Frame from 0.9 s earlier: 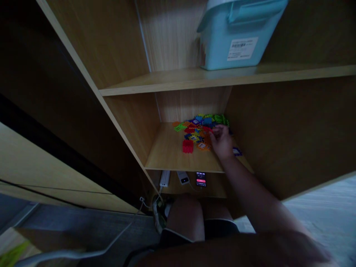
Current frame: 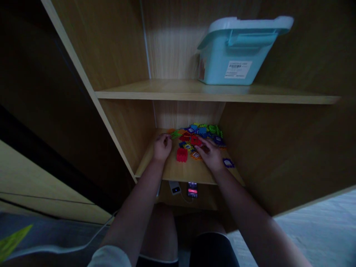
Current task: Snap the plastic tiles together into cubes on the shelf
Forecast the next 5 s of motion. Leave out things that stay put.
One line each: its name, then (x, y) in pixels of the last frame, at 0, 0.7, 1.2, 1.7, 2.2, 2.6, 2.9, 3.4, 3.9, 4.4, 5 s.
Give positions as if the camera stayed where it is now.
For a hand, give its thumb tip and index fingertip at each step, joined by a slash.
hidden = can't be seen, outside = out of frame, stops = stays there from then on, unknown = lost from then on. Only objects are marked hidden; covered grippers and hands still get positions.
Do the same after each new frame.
red plastic tile: (195, 140) (186, 147) (185, 147) (184, 149) (182, 152) stops
red plastic tile: hidden hidden hidden hidden hidden hidden hidden (184, 139) (184, 139) (184, 138) (169, 140)
left hand: (169, 137)/(171, 137) (184, 145)/(183, 140) (177, 142)/(178, 139) (182, 162)/(180, 142) (181, 160)/(181, 145) (181, 159)/(181, 145) (181, 159)/(180, 145) (172, 143)/(176, 144) (173, 142)/(176, 143) (182, 146)/(185, 141) (174, 140)/(169, 141)
right hand: (196, 147)/(197, 138) (187, 154)/(189, 143) (188, 153)/(191, 144) (186, 154)/(188, 147) (185, 156)/(186, 149) (184, 157)/(186, 149) (184, 157)/(186, 149) (197, 145)/(193, 147) (195, 145)/(192, 148) (191, 148)/(187, 149) (192, 148)/(191, 151)

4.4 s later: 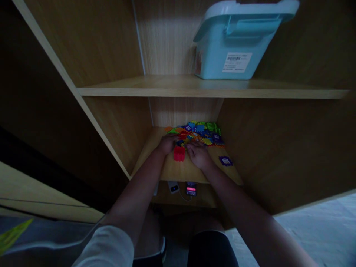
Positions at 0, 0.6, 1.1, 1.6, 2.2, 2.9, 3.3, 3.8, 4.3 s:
red plastic tile: (181, 137) (165, 139) (167, 139) (166, 132) (173, 143) (173, 145) (172, 141) (174, 143) (178, 143)
red plastic tile: hidden hidden (164, 139) (162, 134) (168, 139) (169, 141) (169, 140) (170, 147) (170, 148)
left hand: (179, 145)/(182, 140) (171, 139)/(166, 140) (171, 140)/(164, 141) (171, 132)/(168, 132) (177, 143)/(173, 139) (177, 145)/(175, 140) (175, 140)/(172, 136) (178, 143)/(175, 140) (174, 139)/(174, 137)
right hand: (188, 147)/(185, 148) (189, 147)/(189, 150) (190, 146)/(190, 150) (192, 146)/(190, 143) (183, 154)/(181, 144) (182, 157)/(183, 151) (175, 152)/(180, 139) (177, 153)/(182, 140) (179, 151)/(183, 139)

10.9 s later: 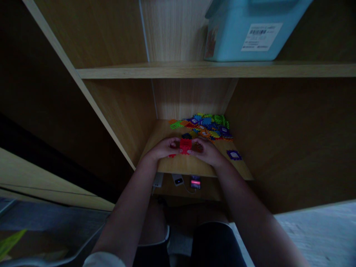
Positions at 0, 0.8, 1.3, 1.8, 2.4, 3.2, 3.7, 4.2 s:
red plastic tile: (172, 155) (168, 146) (169, 134) (175, 141) (177, 140) (182, 141) (186, 143) (186, 143)
left hand: (183, 152)/(183, 144) (174, 134)/(175, 135) (168, 129)/(165, 126) (176, 139)/(175, 135) (176, 139)/(172, 134) (177, 141)/(178, 133) (183, 153)/(184, 137) (182, 150)/(183, 136)
right hand: (189, 151)/(190, 144) (189, 148)/(192, 139) (183, 154)/(179, 145) (183, 151)/(180, 138) (185, 149)/(186, 140) (185, 149)/(186, 137) (189, 148)/(190, 140) (189, 148)/(190, 140)

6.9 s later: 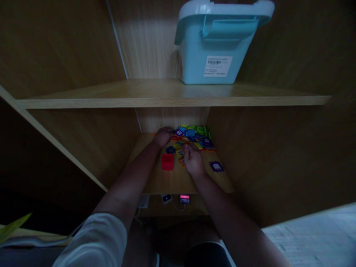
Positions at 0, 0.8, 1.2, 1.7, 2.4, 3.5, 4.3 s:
red plastic tile: (177, 138) (177, 133) (171, 134) (176, 140) (182, 145) (184, 143) (171, 152)
red plastic tile: (173, 137) (171, 132) (164, 133) (168, 139) (153, 140) stops
left hand: (173, 138)/(176, 137) (172, 133)/(173, 133) (166, 134)/(167, 134) (168, 140)/(168, 140) (150, 139)/(154, 141) (152, 142)/(157, 140) (153, 143)/(158, 142)
right hand: (186, 146)/(181, 151) (186, 146)/(181, 152) (183, 149)/(180, 148) (181, 151)/(177, 145) (184, 148)/(186, 143) (183, 149)/(189, 139) (173, 160)/(176, 150)

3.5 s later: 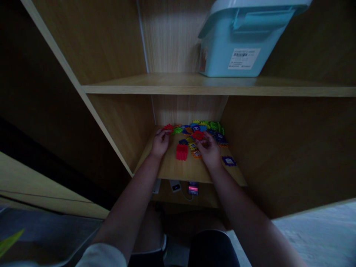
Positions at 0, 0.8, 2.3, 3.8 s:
red plastic tile: (198, 136) (185, 143) (182, 148) (182, 149)
red plastic tile: (167, 129) (168, 130) (170, 130) (185, 137)
left hand: (167, 133)/(172, 132) (168, 134)/(172, 133) (168, 133)/(172, 132) (178, 140)/(183, 135)
right hand: (197, 141)/(203, 132) (187, 150)/(190, 141) (188, 149)/(188, 143) (193, 145)/(189, 139)

